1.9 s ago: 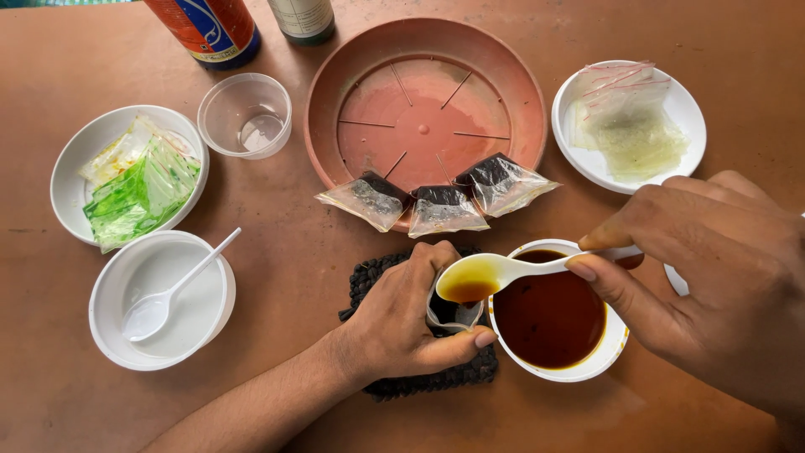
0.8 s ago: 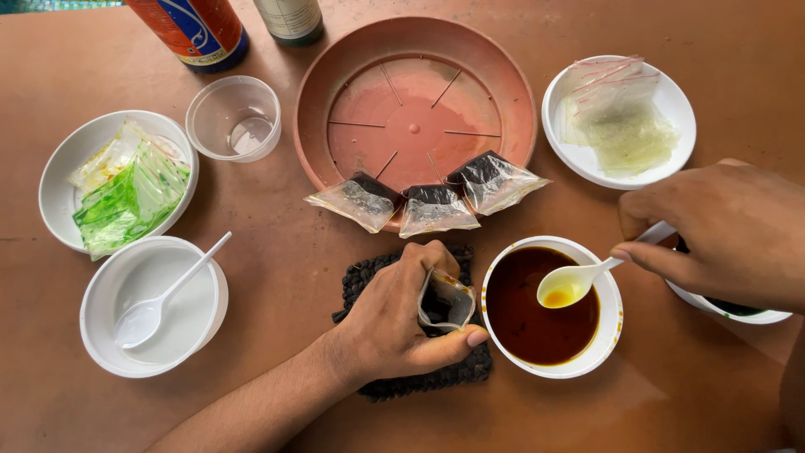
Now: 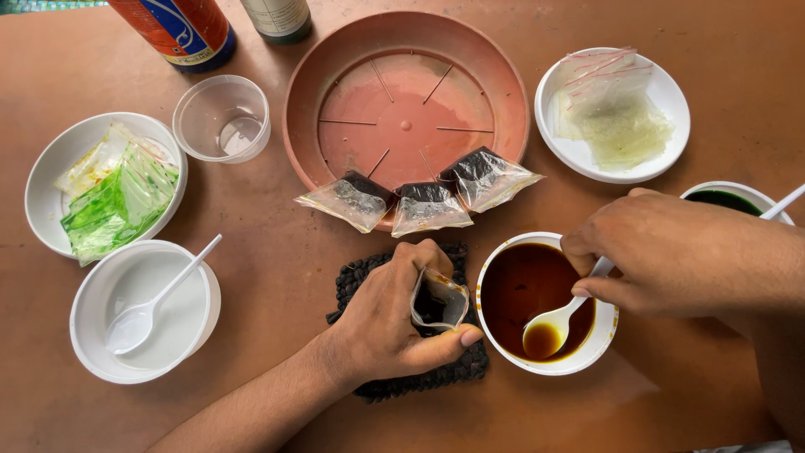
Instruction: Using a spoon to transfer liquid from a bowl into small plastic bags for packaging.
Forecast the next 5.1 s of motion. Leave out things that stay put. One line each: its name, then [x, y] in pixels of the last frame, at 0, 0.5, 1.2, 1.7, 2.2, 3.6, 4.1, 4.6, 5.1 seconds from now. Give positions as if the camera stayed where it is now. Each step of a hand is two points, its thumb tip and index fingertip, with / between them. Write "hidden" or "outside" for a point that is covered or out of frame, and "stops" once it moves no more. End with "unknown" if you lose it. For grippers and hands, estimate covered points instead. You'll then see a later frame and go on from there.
white plastic spoon with yellow-stained bowl: [570, 308] [587, 283] [536, 261] [500, 280] [579, 233] [566, 278] [566, 280] [559, 275] [560, 277]
small clear zip bag with brown liquid: [438, 303] [438, 302] [436, 305] [441, 304] [374, 285] [417, 290] [421, 288] [423, 287] [429, 289]
left hand: [476, 334]/[442, 274] [475, 332]/[439, 277] [475, 330]/[437, 281] [479, 331]/[442, 281] [381, 317]/[392, 265] [449, 310]/[420, 269] [455, 309]/[427, 268] [456, 304]/[428, 261] [460, 307]/[433, 262]
right hand: [576, 295]/[610, 287] [604, 260]/[647, 260] [569, 244]/[587, 254] [545, 271]/[577, 265] [634, 226]/[650, 228] [590, 266]/[607, 261] [586, 261]/[602, 258] stops

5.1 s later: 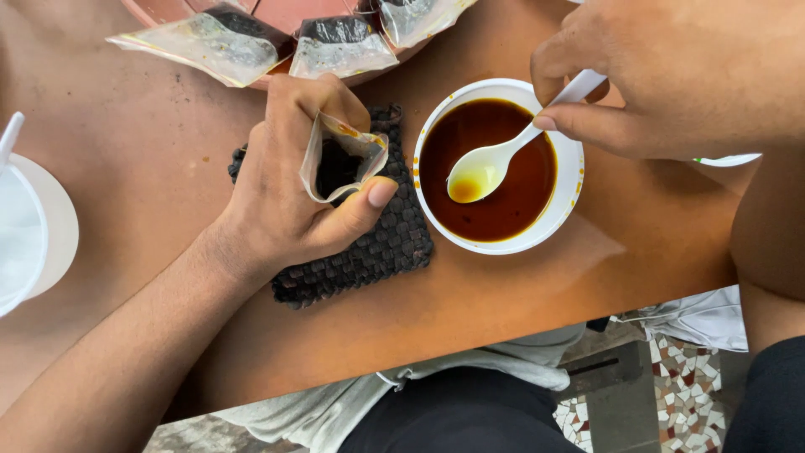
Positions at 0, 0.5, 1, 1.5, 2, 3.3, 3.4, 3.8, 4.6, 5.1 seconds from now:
white plastic spoon with yellow-stained bowl: [518, 141] [522, 138] [515, 122] [525, 122] [513, 112] [517, 110] [515, 112] [518, 116] [497, 44] [433, 89]
small clear zip bag with brown liquid: [342, 160] [341, 160] [330, 160] [328, 170] [314, 175] [352, 171] [352, 171] [349, 170] [355, 158] [353, 156]
left hand: [385, 179]/[347, 122] [384, 178]/[340, 122] [370, 180]/[332, 131] [369, 189]/[331, 138] [360, 199]/[324, 140] [406, 204]/[354, 138] [410, 200]/[356, 132] [406, 200]/[352, 132] [410, 200]/[354, 134] [405, 195]/[359, 86]
right hand: [547, 122]/[565, 116] [549, 119]/[562, 107] [551, 103]/[569, 75] [558, 117]/[575, 96] [537, 108]/[560, 91] [536, 104]/[572, 83] [538, 109]/[564, 80] [541, 106]/[564, 81] [545, 21]/outside [480, 69]/[546, 41]

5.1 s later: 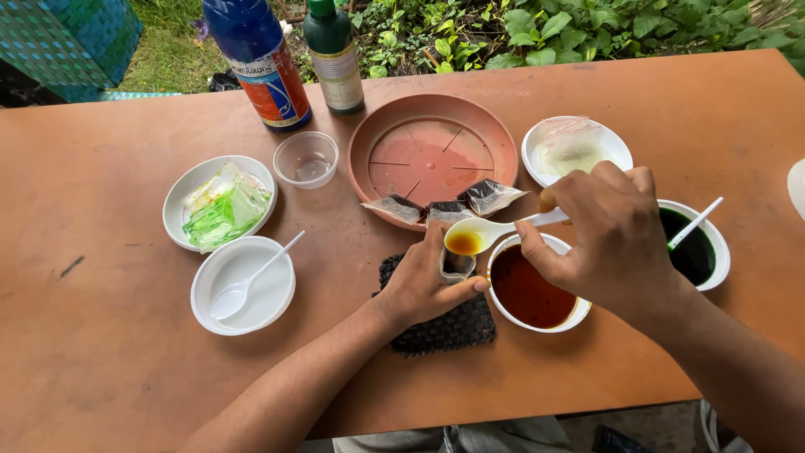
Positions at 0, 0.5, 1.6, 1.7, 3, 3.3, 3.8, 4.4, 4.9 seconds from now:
white plastic spoon with yellow-stained bowl: [506, 228] [499, 245] [547, 255] [548, 256] [556, 289] [558, 283] [568, 246] [506, 215] [496, 228]
left hand: [487, 282]/[462, 233] [487, 284]/[454, 246] [486, 288]/[453, 251] stops
right hand: [525, 221]/[551, 212] [525, 235]/[557, 240] [562, 251]/[576, 239] [562, 252]/[576, 239] [566, 283]/[577, 270] [565, 278]/[579, 261] [575, 239]/[600, 219] [512, 206]/[538, 189] [491, 209]/[534, 212]

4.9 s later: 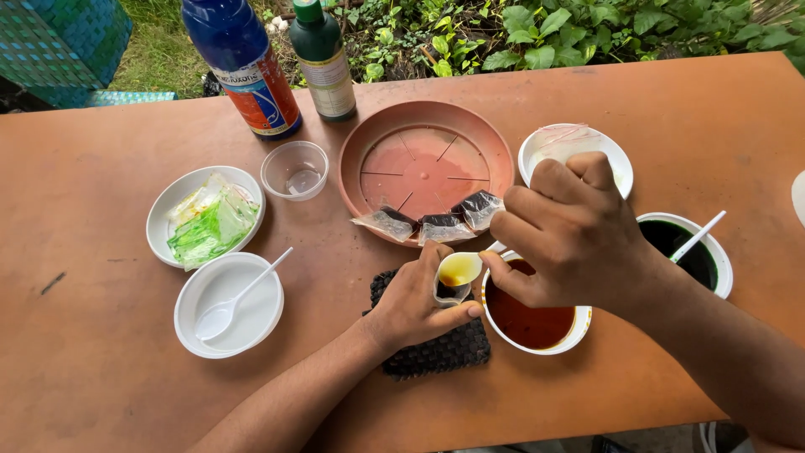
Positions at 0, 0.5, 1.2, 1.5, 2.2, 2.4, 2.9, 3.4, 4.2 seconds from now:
white plastic spoon with yellow-stained bowl: [488, 253] [535, 243] [547, 265] [544, 263] [542, 282] [542, 290] [542, 302] [542, 305] [553, 287]
right hand: [484, 233]/[528, 237] [542, 235]/[573, 218] [553, 260]/[580, 242] [549, 258]/[578, 241] [549, 277]/[563, 261] [551, 282]/[565, 269] [550, 295]/[560, 279] [550, 297]/[560, 283] [558, 282]/[583, 267]

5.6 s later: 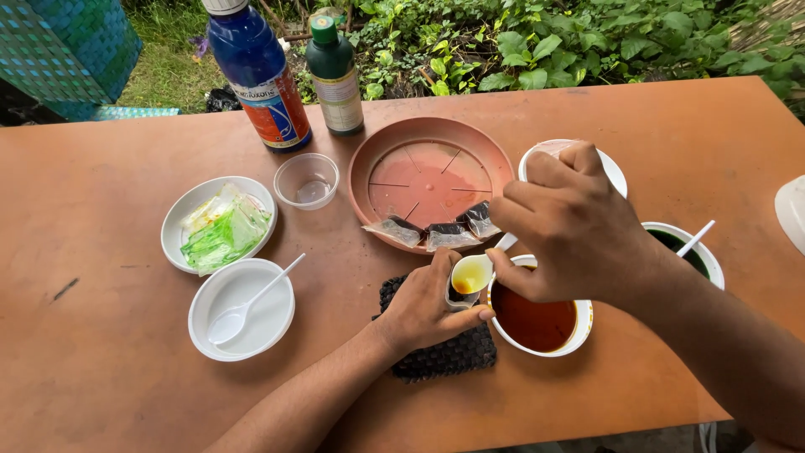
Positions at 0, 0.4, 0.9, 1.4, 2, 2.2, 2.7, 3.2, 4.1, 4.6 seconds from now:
white plastic spoon with yellow-stained bowl: [494, 254] [504, 252] [549, 268] [544, 278] [544, 277] [544, 284] [544, 306] [545, 312] [553, 252] [506, 228]
small clear zip bag with brown liquid: [462, 293] [459, 289] [457, 287] [439, 284] [449, 285] [450, 286] [450, 286] [450, 285] [456, 284] [458, 281]
left hand: [492, 311]/[457, 275] [491, 310]/[456, 274] [489, 308]/[456, 277] [448, 288]/[439, 273] [475, 296]/[447, 273] [476, 295]/[449, 271] [476, 295]/[447, 271] [478, 295]/[450, 272] [485, 299]/[454, 274] [487, 297]/[459, 270]
right hand: [493, 233]/[522, 228] [509, 230]/[535, 221] [557, 263]/[581, 248] [552, 272]/[581, 258] [551, 270]/[571, 257] [551, 279]/[567, 266] [553, 299]/[564, 286] [552, 304]/[559, 289] [561, 246]/[584, 228] [507, 221]/[528, 205]

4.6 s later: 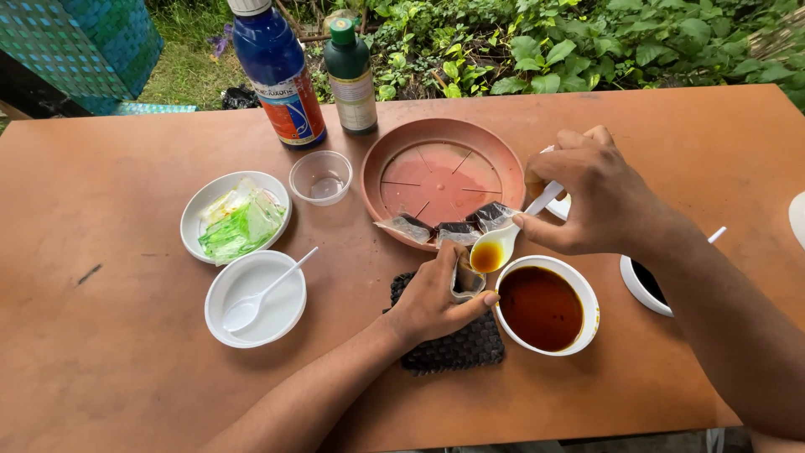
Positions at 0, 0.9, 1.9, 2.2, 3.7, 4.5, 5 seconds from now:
white plastic spoon with yellow-stained bowl: [516, 226] [552, 227] [551, 302] stops
small clear zip bag with brown liquid: [467, 278] [470, 271] hidden hidden [407, 171] [333, 204] [385, 193]
left hand: [495, 294]/[468, 267] [479, 274]/[447, 258] [559, 210]/[471, 155] [557, 149]/[499, 152] [343, 124]/[306, 86] [235, 178]/[204, 131] [307, 260]/[287, 184]
right hand: [517, 219]/[538, 205] [559, 228]/[594, 203] [561, 274]/[555, 206] [518, 265]/[540, 188] [431, 157]/[441, 171] [367, 184]/[396, 208] [589, 176]/[591, 151]

